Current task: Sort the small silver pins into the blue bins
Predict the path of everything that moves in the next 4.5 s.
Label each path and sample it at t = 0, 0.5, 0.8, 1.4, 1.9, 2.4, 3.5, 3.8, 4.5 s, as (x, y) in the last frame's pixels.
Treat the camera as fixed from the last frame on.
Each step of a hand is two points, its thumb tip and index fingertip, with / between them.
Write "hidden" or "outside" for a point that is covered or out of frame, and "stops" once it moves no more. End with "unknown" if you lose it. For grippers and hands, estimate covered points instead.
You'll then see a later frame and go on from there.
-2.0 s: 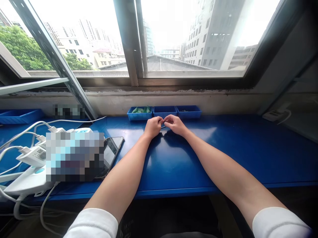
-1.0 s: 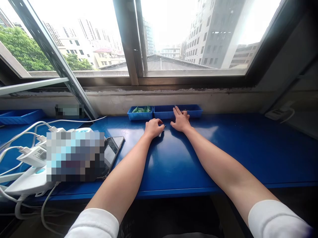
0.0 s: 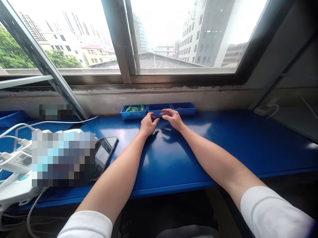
blue plastic bin: (134, 113) (134, 113) (134, 113) (134, 113) (134, 113) (134, 113) (131, 116) (135, 122) (162, 125)
bunch of green packets: (135, 108) (135, 108) (135, 108) (135, 108) (135, 108) (135, 108) (135, 113) (140, 119) (162, 121)
left hand: (159, 119)/(155, 115) (160, 123)/(157, 118) (157, 122)/(154, 118) (158, 126)/(151, 121) (150, 128)/(144, 122) (153, 129)/(148, 123) (139, 121)/(135, 117) (145, 129)/(139, 124) (149, 118)/(148, 125)
right hand: (164, 117)/(162, 112) (164, 123)/(166, 108) (164, 120)/(167, 107) (167, 123)/(171, 120) (176, 126)/(180, 119) (174, 126)/(176, 122) (172, 126)/(172, 124) (170, 124)/(171, 126) (171, 119)/(176, 125)

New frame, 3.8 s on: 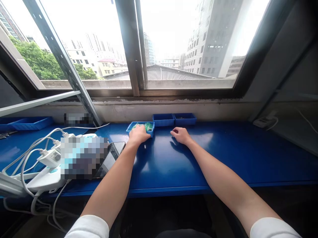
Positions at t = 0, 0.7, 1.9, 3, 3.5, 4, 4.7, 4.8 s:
blue plastic bin: (141, 129) (164, 133) (166, 126) (171, 125) (168, 122) (159, 124) (145, 128) (144, 128)
bunch of green packets: (146, 127) (164, 129) (166, 134) (169, 142) (169, 145) stops
left hand: (149, 135)/(145, 131) (153, 126)/(152, 132) (155, 137)/(155, 129) (157, 128)/(159, 127) (155, 123)/(158, 123) (148, 125)/(147, 122) (136, 129)/(133, 124) (134, 127)/(132, 123)

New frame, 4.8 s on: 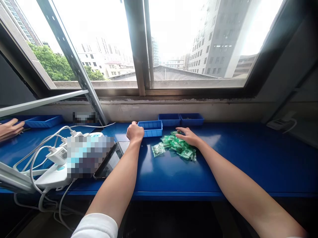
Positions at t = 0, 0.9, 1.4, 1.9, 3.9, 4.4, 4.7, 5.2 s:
blue plastic bin: (150, 128) (141, 128) (140, 126) (142, 125) (149, 120) stops
blue plastic bin: (169, 120) (169, 120) (168, 119) (173, 120) (176, 127) stops
bunch of green packets: (175, 146) (175, 146) (175, 146) (175, 146) (175, 146) (183, 148) (183, 148) (177, 147)
left hand: (139, 127)/(137, 123) (156, 128)/(154, 128) (156, 130)/(152, 128) (157, 131)/(153, 126) (165, 123)/(162, 119) (181, 145)/(181, 138) (182, 148)/(181, 139) (172, 146)/(172, 136)
right hand: (176, 135)/(175, 128) (175, 125)/(176, 120) (175, 123)/(173, 121) (181, 124)/(178, 122) (185, 120)/(184, 122) unknown

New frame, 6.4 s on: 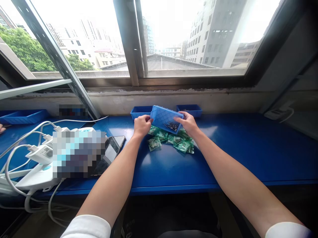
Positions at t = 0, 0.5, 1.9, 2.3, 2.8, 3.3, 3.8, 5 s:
blue plastic bin: (166, 120) (167, 116) (166, 116) (165, 115) (164, 115) (168, 109) (170, 117) (168, 110)
bunch of small silver pins: (172, 126) (172, 124) (170, 124) (170, 127) (170, 132) stops
left hand: (153, 119)/(153, 119) (158, 122)/(149, 113) (151, 118)/(152, 117) (166, 130)/(170, 123) (167, 133)/(173, 125) (161, 127)/(169, 122) (158, 116)/(157, 120) (167, 130)/(165, 126)
right hand: (174, 119)/(178, 113) (177, 122)/(179, 113) (176, 125)/(180, 114) (175, 126)/(179, 114) (174, 125)/(179, 113) (177, 119)/(183, 108) (184, 111)/(183, 108) (174, 113)/(176, 113)

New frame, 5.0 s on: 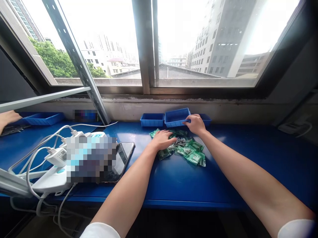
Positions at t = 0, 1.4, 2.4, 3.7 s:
left hand: (177, 138)/(174, 133) (164, 130)/(163, 125) (158, 126)/(153, 118) (161, 126)/(157, 118)
right hand: (183, 121)/(185, 122) (181, 121)/(184, 121) (179, 120)/(183, 120) (181, 121)/(183, 116)

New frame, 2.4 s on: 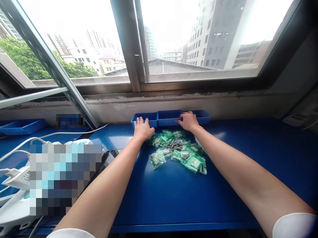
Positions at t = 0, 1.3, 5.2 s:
blue plastic bin: (198, 117) (198, 117) (179, 128)
left hand: (152, 128)/(146, 118) (155, 128)/(151, 118) (162, 125)/(163, 122)

